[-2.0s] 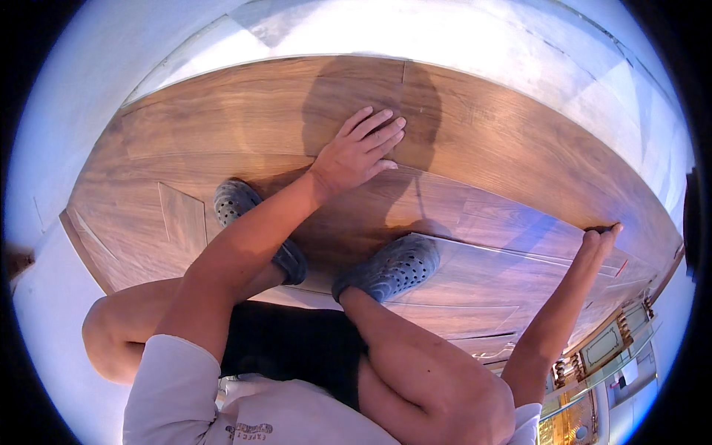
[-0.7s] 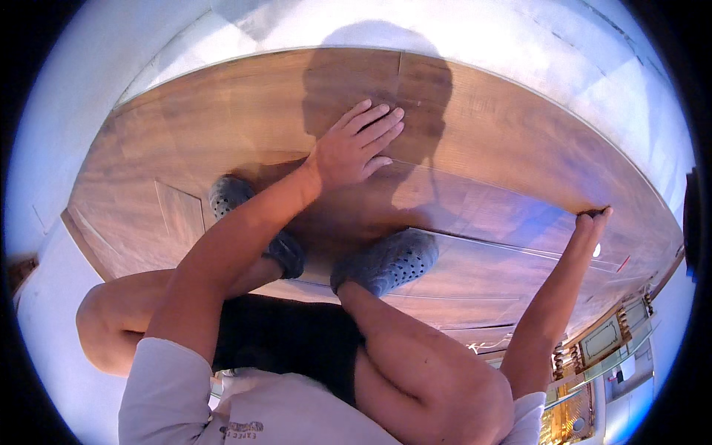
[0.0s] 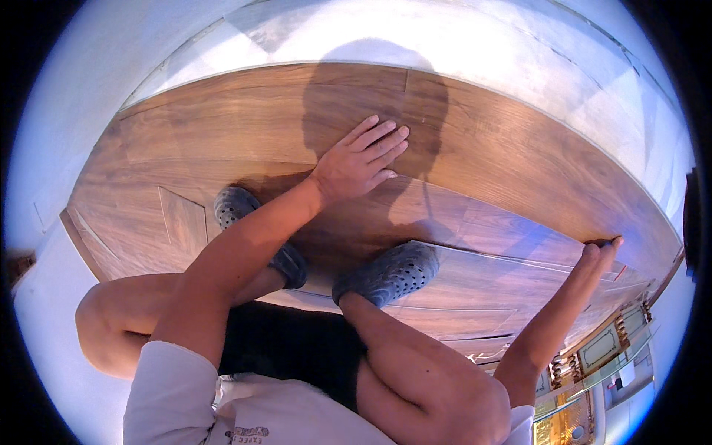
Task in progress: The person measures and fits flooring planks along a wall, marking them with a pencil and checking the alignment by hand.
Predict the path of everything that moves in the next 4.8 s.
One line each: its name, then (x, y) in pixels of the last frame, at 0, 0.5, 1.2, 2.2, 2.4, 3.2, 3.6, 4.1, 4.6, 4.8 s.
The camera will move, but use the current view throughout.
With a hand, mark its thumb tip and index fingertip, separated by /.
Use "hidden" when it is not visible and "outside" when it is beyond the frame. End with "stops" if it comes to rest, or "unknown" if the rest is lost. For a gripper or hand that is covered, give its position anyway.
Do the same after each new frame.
left hand: (389, 175)/(404, 144) (389, 175)/(403, 147) (382, 173)/(394, 146) (371, 167)/(385, 139) (371, 166)/(388, 139) (464, 118)/(469, 79) (464, 122)/(467, 83) (462, 113)/(460, 78) stops
right hand: (621, 237)/(612, 226) (604, 213)/(594, 204) (577, 198)/(565, 212) (578, 200)/(588, 212) unknown

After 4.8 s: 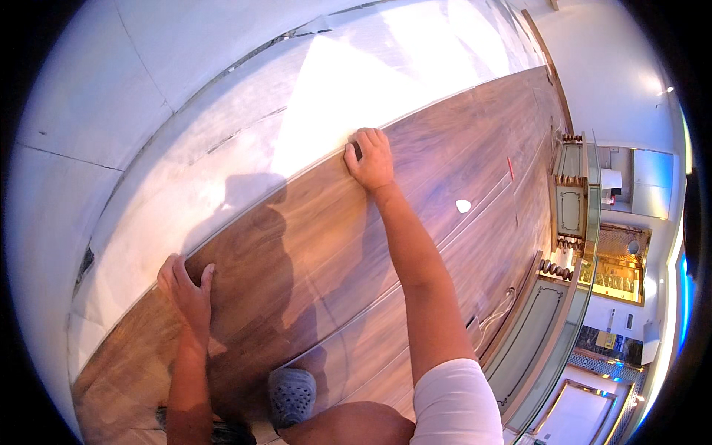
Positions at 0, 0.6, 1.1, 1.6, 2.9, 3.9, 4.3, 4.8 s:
short wood-look plank offcut: outside outside outside outside outside (162, 444) (150, 422) outside
left hand: (208, 268)/(181, 255) (203, 258)/(183, 249) (205, 255)/(185, 249) (203, 252)/(184, 246) (230, 234)/(219, 221) (189, 444)/(172, 438) (161, 436)/(152, 437) (194, 419)/(190, 412)
right hand: (351, 146)/(356, 142) (348, 136)/(355, 135) (347, 136)/(356, 136) (348, 134)/(355, 136) (322, 154)/(330, 142) (322, 221)/(328, 198) (327, 310)/(327, 295) (313, 330)/(317, 317)

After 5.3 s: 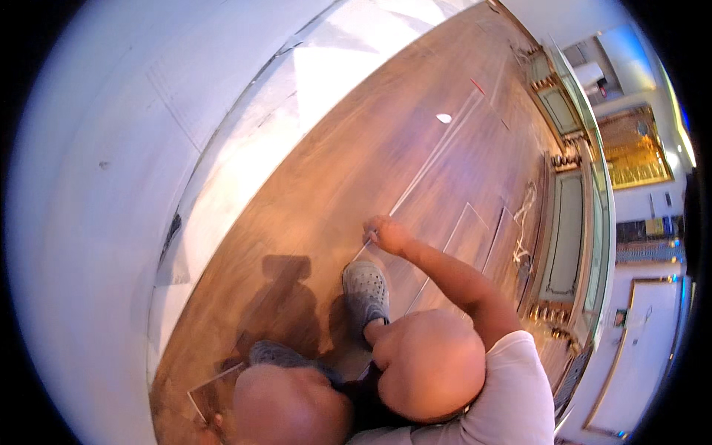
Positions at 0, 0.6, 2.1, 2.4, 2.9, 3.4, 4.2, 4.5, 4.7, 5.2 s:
short wood-look plank offcut: (220, 398) (256, 228) (340, 139) (357, 118) (355, 104) (249, 194) (206, 207) (204, 212) (198, 224) (187, 258)
red pencil: (477, 86) (477, 86) (468, 92) (452, 85) (398, 87) (276, 137) (233, 149) (229, 154) (222, 165) (203, 201)
left hand: (223, 388)/(222, 386) (231, 228)/(224, 224) (350, 174)/(344, 165) (354, 142)/(345, 142) (359, 152)/(347, 137) (230, 223)/(224, 221) (190, 227)/(191, 237) (188, 231)/(188, 236) (183, 242)/(183, 246) (165, 277)/(166, 277)
right hand: (372, 235)/(370, 224) (439, 181)/(441, 177) (470, 88)/(469, 89) (449, 84)/(448, 79) (392, 102)/(394, 98) (281, 148)/(292, 145) (239, 161)/(246, 159) (235, 166)/(240, 165) (229, 175)/(237, 174) (212, 212)/(219, 210)

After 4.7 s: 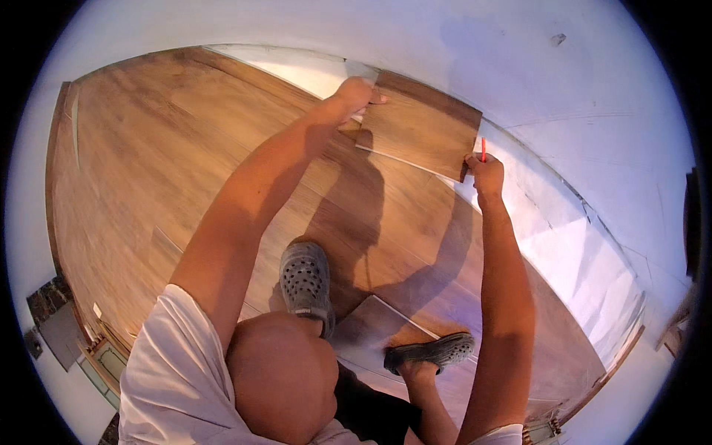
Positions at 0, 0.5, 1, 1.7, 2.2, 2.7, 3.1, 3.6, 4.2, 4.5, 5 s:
short wood-look plank offcut: (419, 126) (376, 109) (374, 244) (389, 318) stops
red pencil: (483, 150) (448, 131) (441, 259) (432, 313) (499, 267) (504, 258) (515, 260) (518, 250) stops
left hand: (387, 98)/(380, 97) (341, 74)/(339, 75) (353, 202)/(343, 203) (332, 200)/(374, 161) (335, 204)/(377, 164) (311, 186)/(352, 147) (298, 176)/(337, 136) (297, 176)/(337, 135) (324, 147)/(343, 105) (328, 148)/(344, 108) (425, 191)/(430, 169)
right hand: (468, 156)/(468, 164) (429, 138)/(430, 145) (425, 268)/(431, 266) (432, 321)/(434, 316) (498, 268)/(502, 266) (502, 261)/(509, 252) (507, 258)/(517, 246) (506, 257)/(518, 242) stops

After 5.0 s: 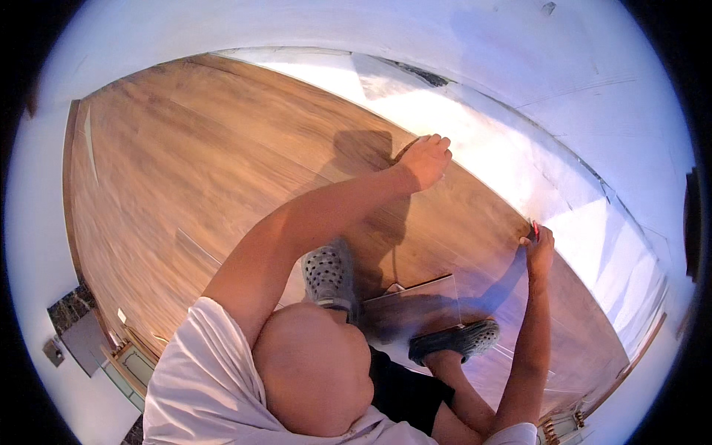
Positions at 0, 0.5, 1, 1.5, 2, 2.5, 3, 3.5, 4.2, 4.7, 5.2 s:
short wood-look plank offcut: (412, 308) (412, 308) (412, 308) (412, 308) (412, 308) (412, 308) (412, 308) (412, 308) (411, 300) (385, 138) (361, 98)
red pencil: (536, 230) (538, 229) (537, 222) (531, 218) (528, 219) (540, 235) (543, 238) (530, 249) (469, 281) (462, 130) (433, 84)
left hand: (441, 177)/(444, 154) (444, 179)/(445, 155) (436, 173)/(439, 147) (427, 168)/(431, 143) (421, 162)/(425, 137) (386, 146)/(388, 128) (375, 142)/(379, 123) (386, 142)/(388, 122) (380, 268)/(379, 262) (335, 129)/(331, 125) (325, 84)/(306, 83)
right hand: (525, 240)/(537, 223) (523, 238)/(536, 229) (523, 236)/(535, 223) (518, 233)/(530, 220) (514, 231)/(529, 215) (530, 238)/(542, 232) (532, 241)/(544, 240) (522, 249)/(531, 246) (457, 284)/(457, 287) (446, 133)/(444, 144) (418, 89)/(429, 104)

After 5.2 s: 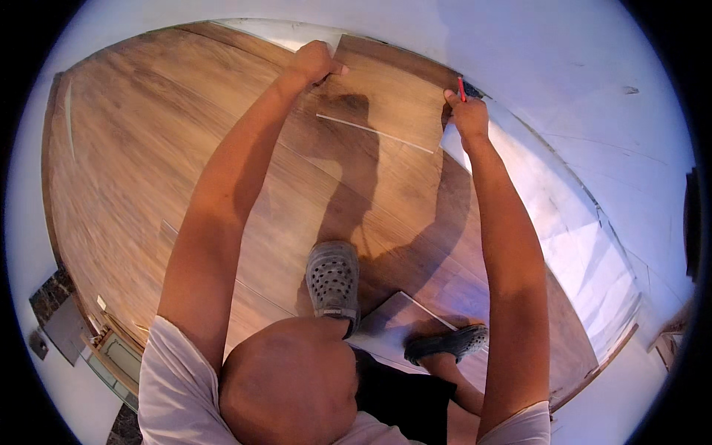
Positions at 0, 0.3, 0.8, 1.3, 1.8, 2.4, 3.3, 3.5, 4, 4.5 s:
short wood-look plank offcut: (387, 95) (385, 91) (390, 93) (389, 92) (391, 92) (390, 93) (262, 175) (264, 181) stops
red pencil: (462, 90) (458, 89) (461, 92) (460, 94) (495, 174) (522, 218) (531, 239) stops
left hand: (345, 70)/(323, 67) (348, 68)/(328, 60) (354, 72)/(332, 57) (353, 71)/(330, 57) (350, 70)/(327, 58) (347, 70)/(325, 59) (215, 169)/(211, 167) (274, 138)/(268, 129) (459, 179)/(463, 168) (458, 172)/(462, 160)
right hand: (445, 92)/(453, 110) (445, 92)/(454, 111) (449, 95)/(460, 112) (448, 95)/(458, 112) (484, 172)/(493, 166) (505, 222)/(518, 216) (518, 242)/(529, 237) stops

